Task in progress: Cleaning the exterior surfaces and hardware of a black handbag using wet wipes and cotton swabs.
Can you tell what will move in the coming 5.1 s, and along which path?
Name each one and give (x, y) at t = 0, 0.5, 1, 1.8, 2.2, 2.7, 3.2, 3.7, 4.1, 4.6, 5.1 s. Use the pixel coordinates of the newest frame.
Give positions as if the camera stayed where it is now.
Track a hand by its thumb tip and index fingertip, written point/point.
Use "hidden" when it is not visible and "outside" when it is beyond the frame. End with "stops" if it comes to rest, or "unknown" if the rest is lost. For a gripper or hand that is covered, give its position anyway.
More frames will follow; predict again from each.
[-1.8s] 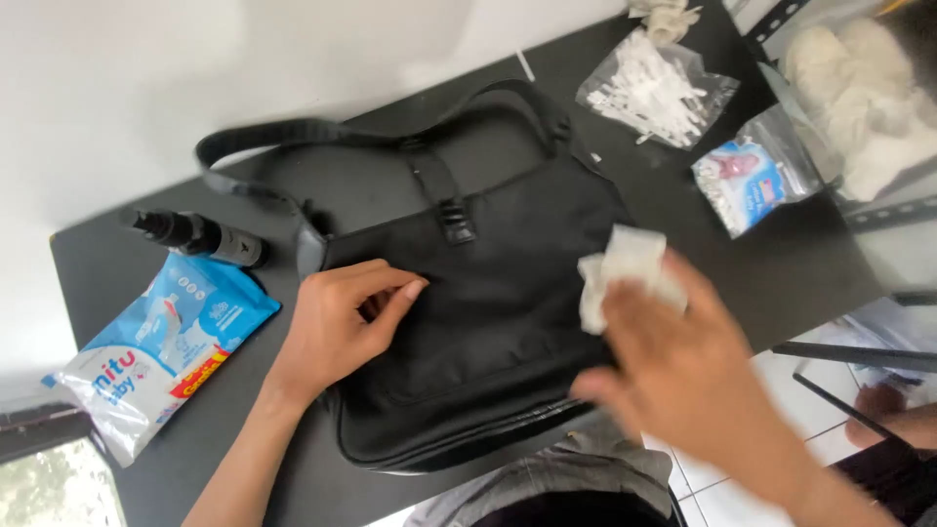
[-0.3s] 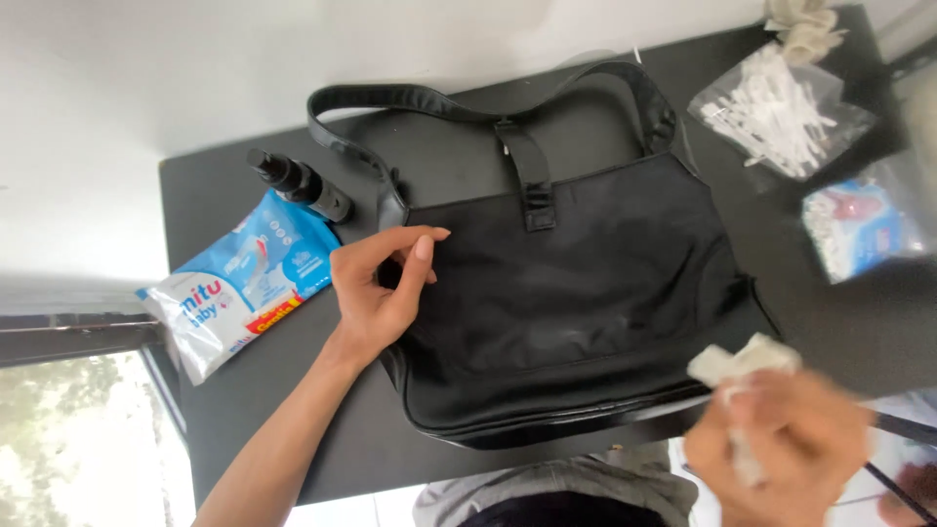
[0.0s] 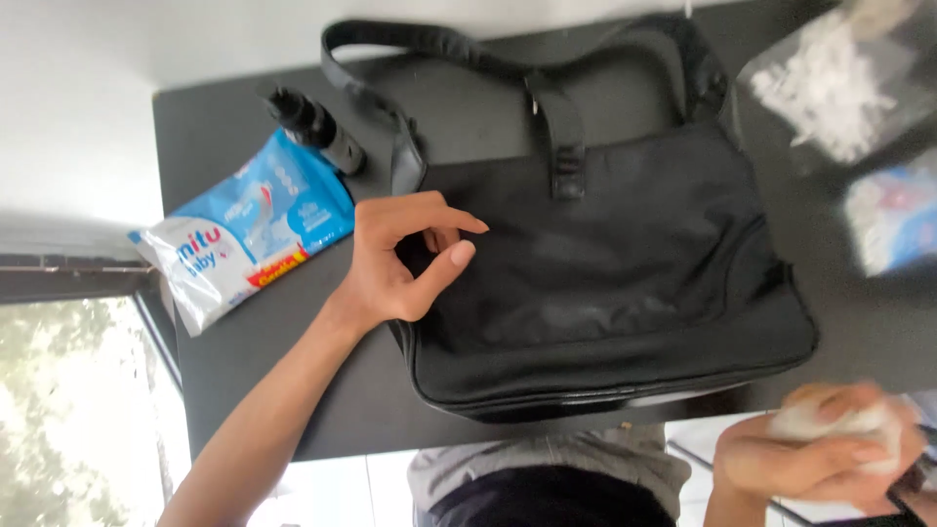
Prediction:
black handbag: (593, 263) (590, 260) (598, 220) (590, 229) (588, 238) (580, 241) (587, 238) (581, 243) (580, 243) (576, 245) (572, 246)
white wet wipe: (834, 426) (829, 346) (503, 282) (410, 273) (395, 299) (378, 327) (457, 294) (453, 283) (425, 310) (468, 269) (418, 261)
left hand: (472, 249)/(485, 239) (559, 388)/(577, 310) (528, 240)/(539, 238) (518, 227)/(549, 210) (516, 238)/(561, 233) (510, 238)/(559, 217) (511, 235)/(564, 217) (508, 242)/(561, 217) (508, 243)/(563, 216) (505, 235)/(561, 215) (505, 235)/(559, 217)
right hand: (868, 451)/(895, 425) (785, 368)/(860, 344) (445, 383)/(487, 310) (386, 347)/(405, 294) (326, 427)/(346, 398) (396, 392)/(397, 333) (441, 376)/(469, 321) (455, 359)/(457, 292) (399, 368)/(394, 343) (485, 328)/(485, 289) (405, 286)/(413, 266)

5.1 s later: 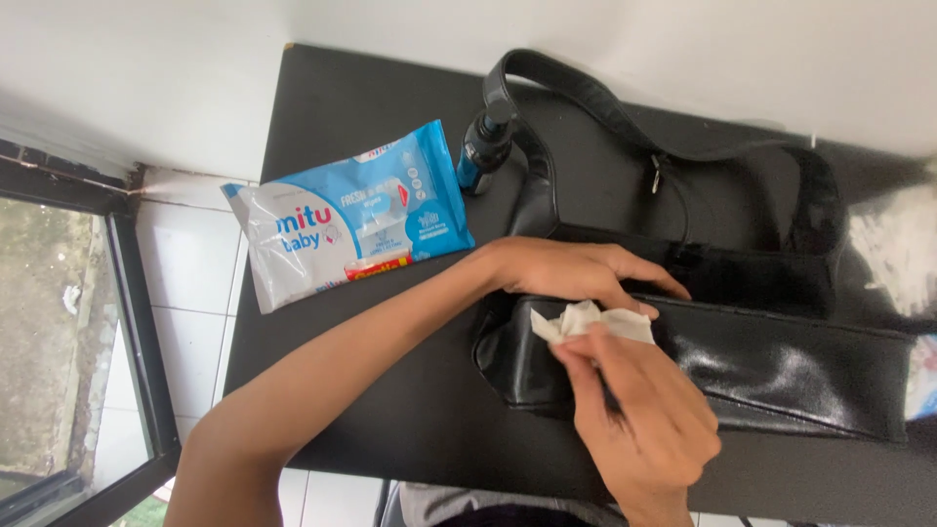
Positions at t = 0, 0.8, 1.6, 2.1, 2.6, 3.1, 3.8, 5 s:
black handbag: (691, 334) (691, 326) (689, 327) (691, 328) (690, 308) (684, 298) (688, 311) (686, 310)
white wet wipe: (591, 324) (582, 341) (572, 330) (554, 340) (602, 308) (722, 330) (614, 333) (478, 484)
left hand: (654, 313)/(689, 304) (647, 315)/(688, 299) (655, 313)/(691, 295) (647, 312)/(691, 286) (629, 298)/(693, 269) (657, 304)/(694, 273) stops
right hand: (563, 342)/(590, 329) (526, 402)/(539, 358) (560, 350)/(570, 345) (591, 354)/(559, 369) (616, 317)/(607, 322) (788, 372)/(774, 332) (656, 357)/(651, 331) (469, 491)/(472, 485)

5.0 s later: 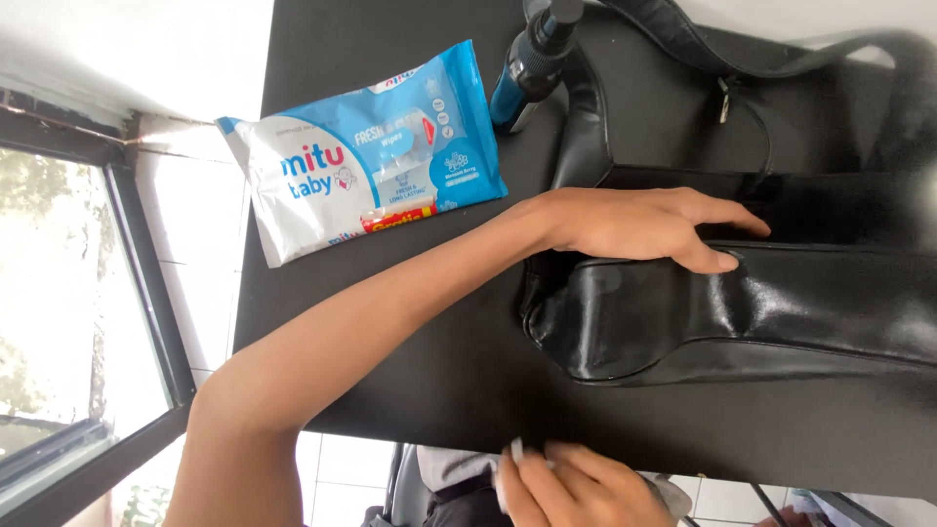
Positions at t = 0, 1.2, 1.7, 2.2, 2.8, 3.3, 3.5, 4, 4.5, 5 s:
black handbag: (761, 271) (763, 277) (763, 280) (746, 273) (690, 273) (650, 303) (798, 355) (776, 347) (750, 332) (750, 332)
white wet wipe: (515, 457) (566, 469) (602, 339) (691, 343) outside outside outside outside outside outside
left hand: (728, 261)/(770, 234) (728, 269)/(773, 242) (735, 278)/(773, 246) (747, 282)/(757, 252) (701, 356)/(752, 314) (705, 481)/(680, 374) outside outside outside outside
right hand: (506, 464)/(507, 457) (549, 490)/(570, 473) (547, 392)/(548, 376) (651, 455)/(635, 440) outside outside outside outside outside outside

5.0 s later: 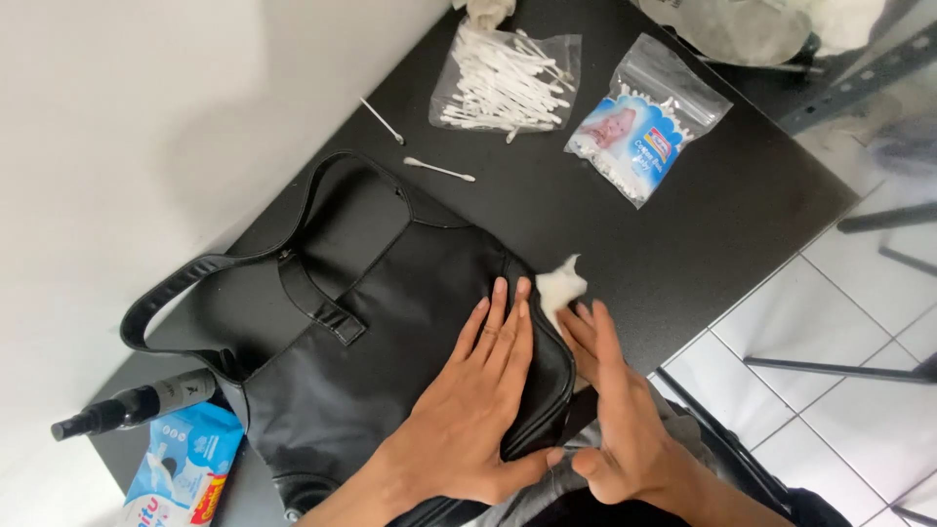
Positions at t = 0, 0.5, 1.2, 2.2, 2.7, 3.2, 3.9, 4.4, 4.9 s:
white wet wipe: (559, 291) (608, 317) (600, 322) (583, 399) (566, 370) (522, 274) (577, 330) (584, 288) (443, 183)
left hand: (569, 454)/(537, 309) (536, 420)/(552, 319) (552, 417)/(543, 305) (515, 389)/(530, 298) (520, 405)/(536, 298) (556, 432)/(526, 298) (546, 444)/(529, 308) (409, 384)/(420, 334) (448, 253)/(405, 244)
right hand: (587, 465)/(602, 304) (640, 332)/(644, 297) (620, 306)/(564, 273) (562, 457)/(573, 446) (548, 406)/(565, 418) (573, 320)/(541, 293) (589, 350)/(574, 339) (588, 296)/(586, 294) (416, 183)/(388, 183)

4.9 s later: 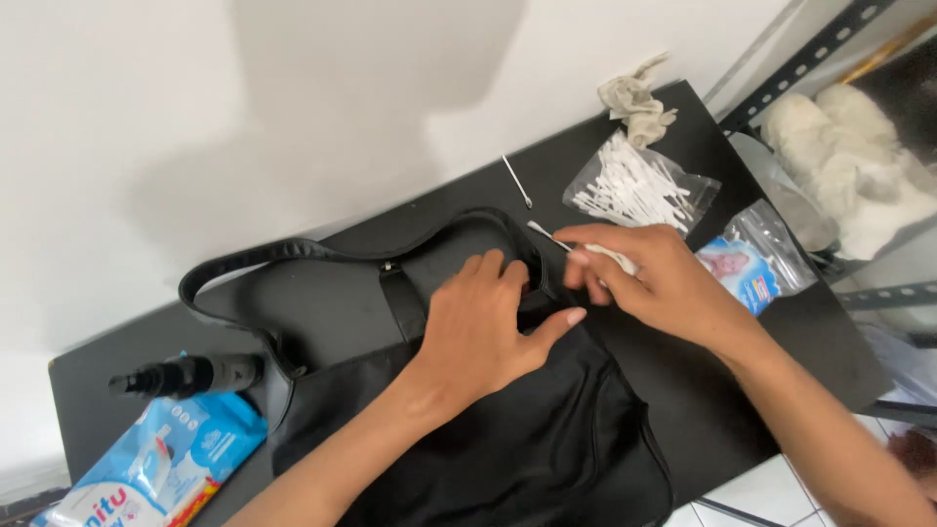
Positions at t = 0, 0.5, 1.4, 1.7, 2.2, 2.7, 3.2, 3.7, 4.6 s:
black handbag: (468, 432) (468, 396) (460, 414) (467, 411) (472, 428) (474, 423) (486, 406) (448, 456) (439, 413)
white wet wipe: (612, 261) (607, 242) (581, 313) (578, 272) (534, 284) (573, 303) (563, 318) (486, 308) (474, 281)
left hand: (569, 320)/(515, 296) (568, 323)/(515, 308) (563, 323)/(525, 306) (566, 329)/(530, 316) (533, 332)/(526, 326) (563, 308)/(515, 347) (545, 317)/(527, 339) (439, 290)/(498, 317) (456, 239)/(468, 333)
right hand: (585, 252)/(553, 241) (586, 243)/(574, 237) (577, 321)/(592, 334) (582, 290)/(576, 282) (535, 303)/(537, 293) (592, 330)/(568, 328) (556, 355)/(563, 291) (505, 445)/(517, 325) (497, 310)/(468, 271)

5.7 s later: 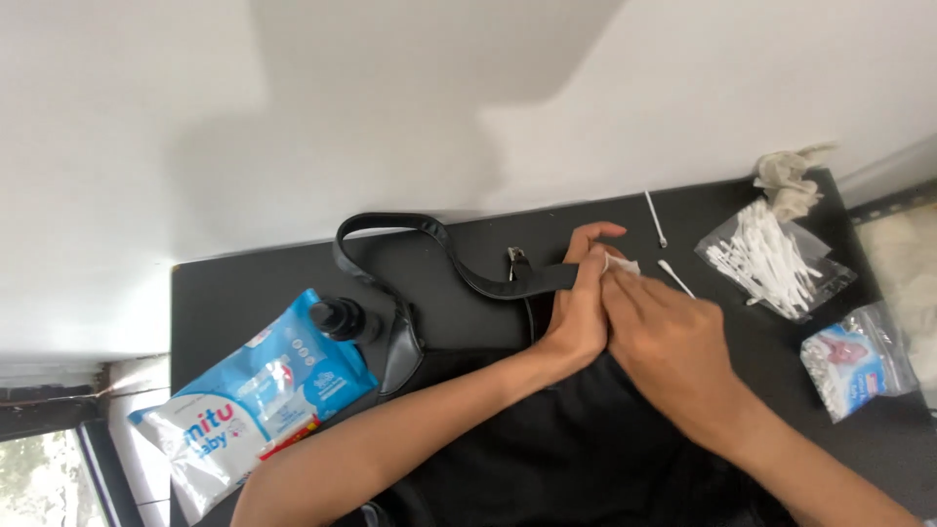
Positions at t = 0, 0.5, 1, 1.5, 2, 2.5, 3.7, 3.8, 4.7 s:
black handbag: (542, 439) (547, 442) (543, 447) (551, 446) (551, 443) (559, 446) (552, 436) (549, 436) (557, 425)
white wet wipe: (621, 266) (610, 241) (674, 307) (578, 229) (678, 319) (723, 236) (615, 265) (619, 255) (596, 250)
left hand: (597, 248)/(624, 232) (563, 233)/(579, 227) (508, 215)/(558, 209) (528, 210)/(572, 208) (533, 208)/(578, 214) (605, 221)/(595, 220) (597, 207)/(558, 247) (585, 217)/(579, 230) (544, 192)/(599, 193)
right hand: (618, 299)/(606, 281) (624, 259)/(615, 250) (679, 312)/(684, 303) (572, 261)/(567, 258) (674, 311)/(718, 350) (717, 277)/(730, 243) (619, 256)/(636, 250) (591, 242)/(601, 214) (567, 237)/(561, 210)

